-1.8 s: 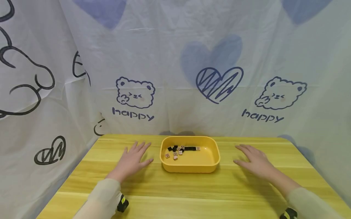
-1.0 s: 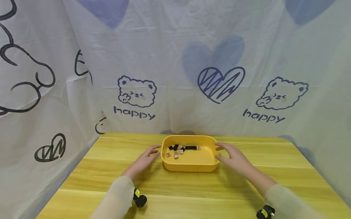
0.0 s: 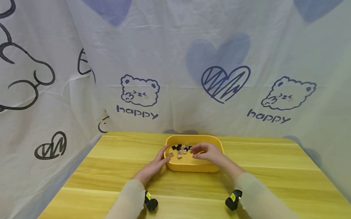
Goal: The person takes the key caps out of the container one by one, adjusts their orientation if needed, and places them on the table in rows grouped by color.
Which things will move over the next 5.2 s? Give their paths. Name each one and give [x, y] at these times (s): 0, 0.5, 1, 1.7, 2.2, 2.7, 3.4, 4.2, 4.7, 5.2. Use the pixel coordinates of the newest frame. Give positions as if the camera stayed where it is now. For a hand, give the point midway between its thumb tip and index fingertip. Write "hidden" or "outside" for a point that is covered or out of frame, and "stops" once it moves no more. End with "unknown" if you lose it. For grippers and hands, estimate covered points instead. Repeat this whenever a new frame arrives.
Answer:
pink keycap: [179, 156] [179, 156] [179, 156] [180, 157] [181, 157] [185, 153] [180, 166] [180, 183] stops
right hand: [190, 150] [182, 149] [177, 151] [177, 156] [179, 154] [182, 150] [177, 163] [177, 179] stops

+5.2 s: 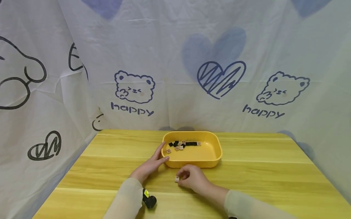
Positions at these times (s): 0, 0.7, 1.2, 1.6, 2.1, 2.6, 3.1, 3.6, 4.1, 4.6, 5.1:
pink keycap: [181, 148] [181, 148] [181, 148] [181, 148] [181, 148] [182, 149] [184, 153] [186, 152] [191, 151] [189, 155] [188, 163]
right hand: [176, 176] [181, 170] [181, 156] [181, 149] [180, 148] [178, 151] [181, 152] [181, 151] [186, 149] [184, 154] [184, 161]

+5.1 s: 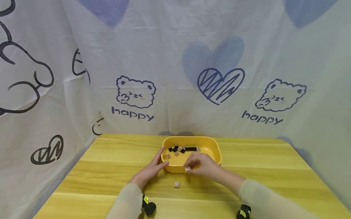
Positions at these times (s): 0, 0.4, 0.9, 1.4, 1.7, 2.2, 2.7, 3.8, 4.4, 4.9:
pink keycap: [188, 168] [185, 176] [185, 181] [183, 184] stops
right hand: [184, 166] [182, 174] [181, 179] [180, 182] [179, 182] [180, 182] [181, 181] [178, 153] [175, 152] [174, 155]

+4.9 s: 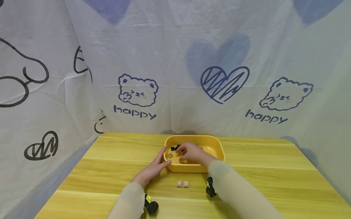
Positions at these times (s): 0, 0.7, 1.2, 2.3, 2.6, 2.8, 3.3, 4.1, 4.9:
pink keycap: [179, 153] [183, 158] [185, 155] [191, 165] [195, 172] [195, 176] [193, 182] stops
right hand: [176, 153] [179, 157] [181, 155] [188, 164] [191, 169] [191, 173] [190, 180] stops

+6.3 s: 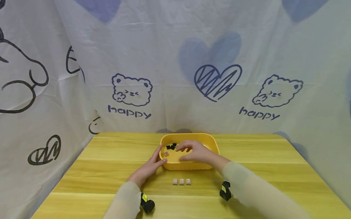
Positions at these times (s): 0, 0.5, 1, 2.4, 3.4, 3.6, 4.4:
pink keycap: [166, 154] [166, 154] [166, 154] [176, 155] [189, 159] [192, 162] [196, 181]
right hand: [176, 153] [173, 151] [168, 154] [175, 153] [185, 157] [188, 162] [193, 179]

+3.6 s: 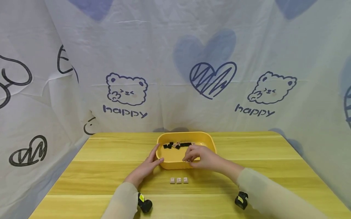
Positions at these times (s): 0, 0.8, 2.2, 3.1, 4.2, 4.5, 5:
pink keycap: [189, 161] [193, 179] stops
right hand: [185, 160] [190, 177] [189, 179] [189, 155] [189, 144] [190, 144] [191, 147]

